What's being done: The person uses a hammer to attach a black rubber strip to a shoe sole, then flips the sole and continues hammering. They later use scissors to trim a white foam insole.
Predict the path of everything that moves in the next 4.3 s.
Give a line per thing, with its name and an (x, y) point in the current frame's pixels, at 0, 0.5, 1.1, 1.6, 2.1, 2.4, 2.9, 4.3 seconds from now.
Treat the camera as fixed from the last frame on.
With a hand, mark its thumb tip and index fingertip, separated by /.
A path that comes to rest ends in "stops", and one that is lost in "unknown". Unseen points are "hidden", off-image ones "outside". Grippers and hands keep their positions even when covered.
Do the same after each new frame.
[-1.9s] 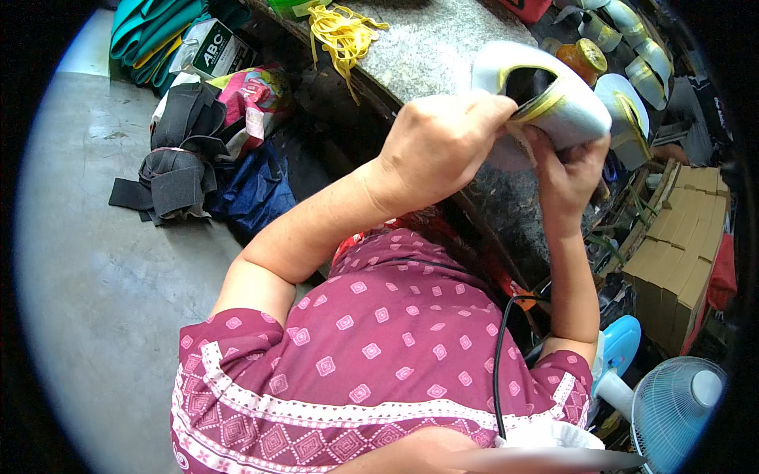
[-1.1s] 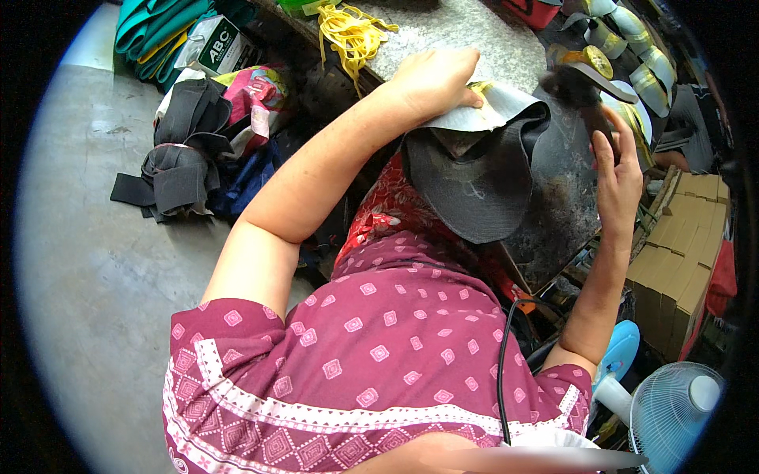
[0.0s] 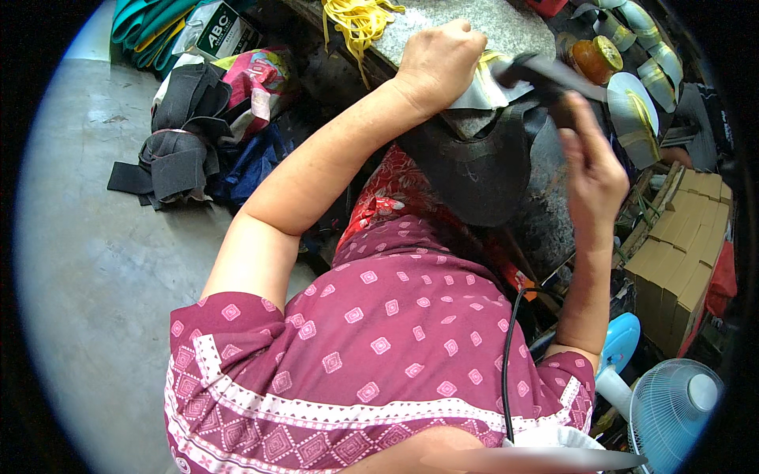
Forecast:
cobbler's hammer with wooden handle: (551, 92) (533, 88) (533, 85) (535, 81) (540, 84) (541, 73) (530, 84) (607, 58)
left hand: (475, 54)/(475, 49) (466, 46)/(468, 46) (463, 62)/(456, 61) (475, 65)/(471, 59) (480, 78)/(481, 68) (477, 79)/(483, 73) (477, 81)/(482, 69) (466, 94)/(457, 82)
right hand: (561, 127)/(568, 92) (549, 112)/(550, 81) (548, 112)/(552, 80) (550, 107)/(552, 75) (555, 111)/(560, 83) (553, 102)/(559, 70) (544, 112)/(549, 81) (586, 98)/(607, 64)

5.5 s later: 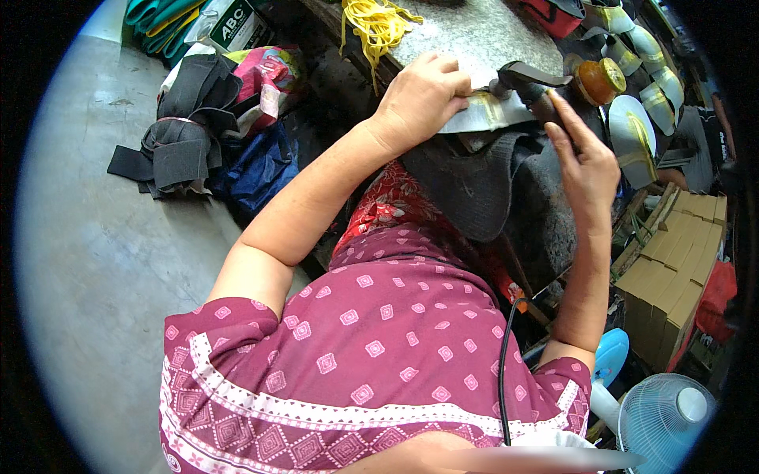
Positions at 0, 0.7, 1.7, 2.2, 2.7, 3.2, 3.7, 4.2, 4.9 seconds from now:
grey shoe upper with black lining: (472, 158) (475, 161) (472, 164) (478, 160) (467, 165) (502, 200) (497, 149) (483, 145) (485, 147)
cobbler's hammer with wooden handle: (536, 97) (534, 102) (523, 103) (584, 90) (515, 110) (593, 130) (568, 69) (554, 102) (584, 86)
left hand: (465, 105)/(463, 92) (484, 93)/(481, 84) (468, 108)/(464, 97) (463, 115)/(461, 104) (462, 108)/(448, 96) (551, 173)/(533, 157) (508, 97)/(501, 91) (481, 92)/(478, 83) (483, 97)/(483, 91)
right hand: (554, 126)/(559, 94) (542, 129)/(549, 95) (536, 132)/(540, 102) (571, 122)/(590, 86) (525, 138)/(531, 104) (570, 175)/(568, 145) (565, 100)/(586, 66) (564, 131)/(571, 101) (587, 126)/(595, 96)

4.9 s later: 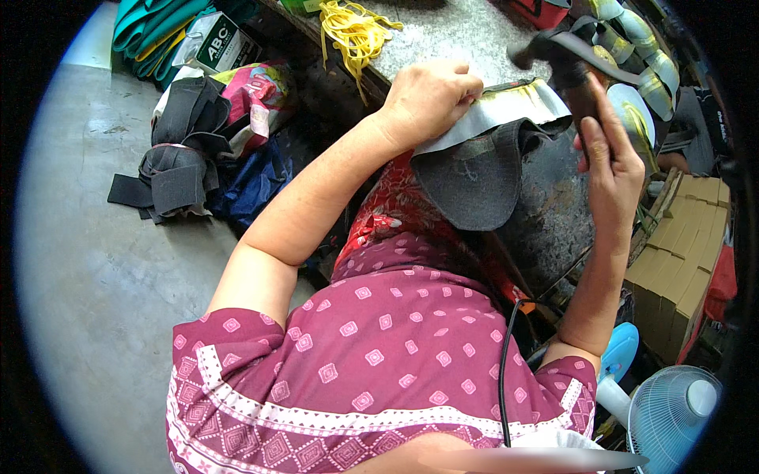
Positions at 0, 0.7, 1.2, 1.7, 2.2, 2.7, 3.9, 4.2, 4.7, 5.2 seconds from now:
grey shoe upper with black lining: (477, 152) (471, 156) (473, 159) (474, 155) (509, 88) (431, 72) (435, 72) (436, 74) stops
cobbler's hammer with wooden handle: (574, 81) (528, 99) (522, 101) (546, 100) (673, 147) (561, 114) (539, 84) (565, 95) (535, 85) (546, 95)
left hand: (470, 100)/(470, 94) (460, 100)/(458, 92) (464, 105)/(465, 101) (484, 112)/(467, 76) (513, 76)/(512, 23) (488, 106)/(487, 81) (480, 98)/(482, 89) (478, 107)/(483, 90) (477, 107)/(483, 96) (476, 109)/(488, 97)
right hand: (580, 124)/(587, 90) (540, 129)/(546, 101) (536, 127)/(538, 95) (559, 133)/(561, 100) (669, 176)/(674, 143) (573, 150)/(583, 127) (550, 110)/(552, 83) (574, 123)/(582, 96) (546, 107)/(550, 80) (553, 126)/(561, 96)

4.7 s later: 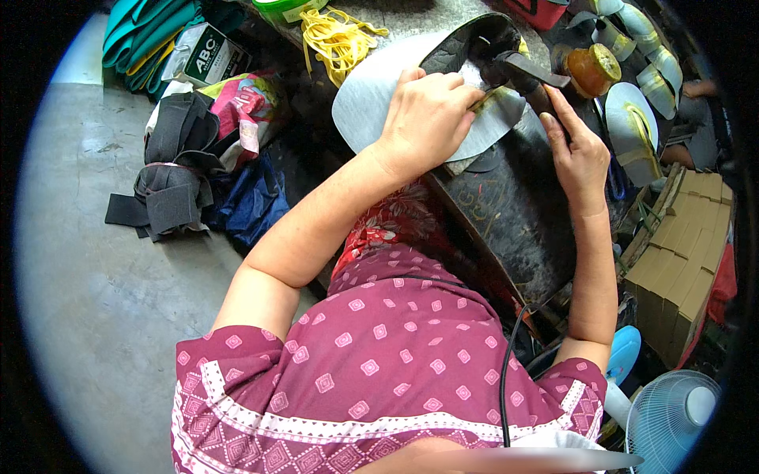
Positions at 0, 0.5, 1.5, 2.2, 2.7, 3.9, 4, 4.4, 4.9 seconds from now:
grey shoe upper with black lining: (421, 85) (426, 86) (434, 95) (442, 93) (444, 110) (466, 93) (466, 94) (466, 95) (463, 100)
cobbler's hammer with wooden handle: (530, 89) (541, 101) (564, 108) (518, 125) (514, 121) (544, 92) (574, 80) (558, 87) (537, 87)
left hand: (468, 115)/(474, 104) (467, 117)/(479, 104) (466, 122)/(471, 115) (455, 124)/(456, 123) (461, 73)/(454, 42) (466, 109)/(467, 104) (465, 108)/(467, 106) (467, 108)/(464, 102) (456, 117)/(455, 108)
right hand: (542, 113)/(546, 83) (549, 134)/(557, 102) (561, 147)/(571, 110) (533, 145)/(537, 110) (529, 158)/(535, 123) (555, 128)/(561, 93) (560, 123)/(570, 87) (550, 133)/(559, 99) (546, 122)/(552, 86)

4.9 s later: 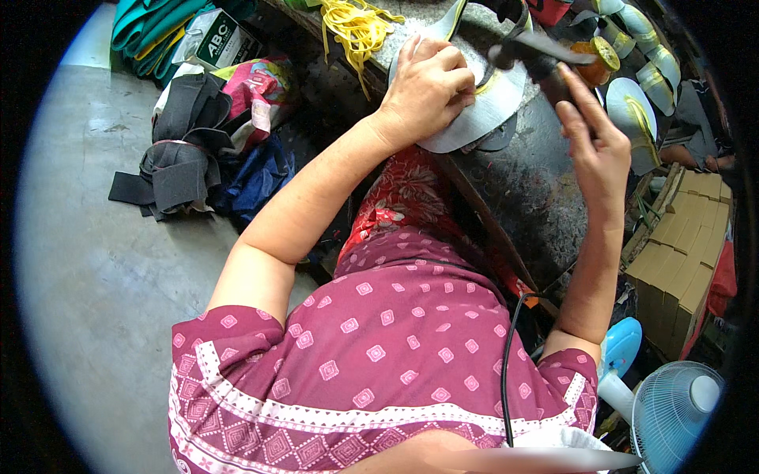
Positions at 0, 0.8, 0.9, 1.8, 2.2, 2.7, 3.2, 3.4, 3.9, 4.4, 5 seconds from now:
grey shoe upper with black lining: (474, 85) (467, 89) (467, 91) (461, 95) (485, 83) (485, 86) (478, 87) (481, 87) (485, 84) (482, 74) (490, 66)
cobbler's hammer with wooden handle: (546, 73) (514, 95) (515, 93) (514, 97) (537, 86) (530, 89) (525, 91) (546, 80) (575, 72) (527, 93) (570, 67)
left hand: (468, 101)/(467, 92) (466, 102)/(459, 84) (465, 106)/(456, 87) (458, 90)/(457, 78) (486, 85)/(481, 70) (478, 93)/(478, 83) (473, 94)/(470, 74) (471, 98)/(463, 84) (472, 98)/(466, 86) (471, 80)/(470, 73) (478, 93)/(480, 83)
right hand: (554, 105)/(558, 73) (530, 127)/(532, 96) (537, 122)/(538, 91) (530, 129)/(531, 100) (550, 115)/(555, 90) (541, 112)/(543, 85) (538, 123)/(543, 93) (561, 110)/(566, 80) (563, 116)/(570, 82) (541, 121)/(547, 91) (574, 105)/(579, 74)

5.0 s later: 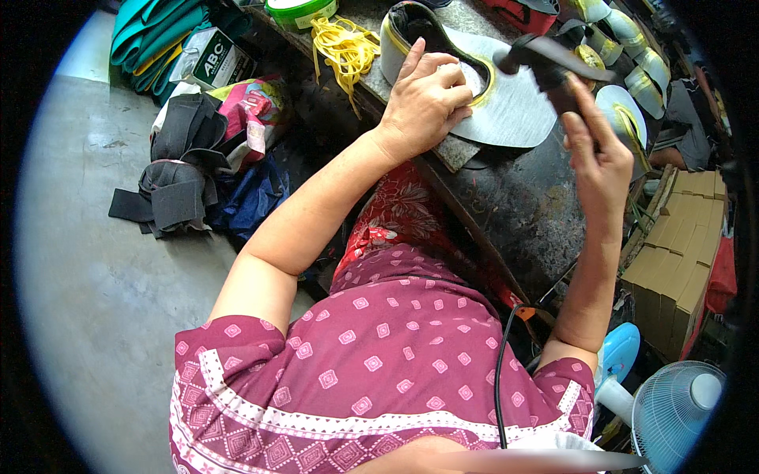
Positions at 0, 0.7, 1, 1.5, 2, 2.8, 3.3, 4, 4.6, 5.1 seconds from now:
grey shoe upper with black lining: (477, 83) (470, 86) (471, 88) (471, 88) (460, 75) (443, 67) stops
cobbler's hammer with wooden handle: (554, 81) (512, 114) (524, 103) (544, 94) (521, 107) (501, 97) (497, 105) (492, 103) (486, 106) (476, 111)
left hand: (465, 111)/(467, 101) (464, 108)/(464, 92) (459, 112)/(457, 99) (459, 112)/(457, 99) (453, 99)/(452, 92) (449, 114)/(448, 101) (440, 114)/(444, 90) (430, 118)/(428, 108) (418, 118)/(415, 103) (419, 118)/(412, 109)
right hand: (558, 118)/(563, 87) (522, 139)/(528, 108) (545, 130)/(547, 104) (548, 134)/(554, 101) (534, 138)/(536, 113) (514, 120)/(515, 93) (511, 131)/(514, 101) (511, 121)/(510, 92) (505, 134)/(505, 103) (498, 132)/(501, 103)

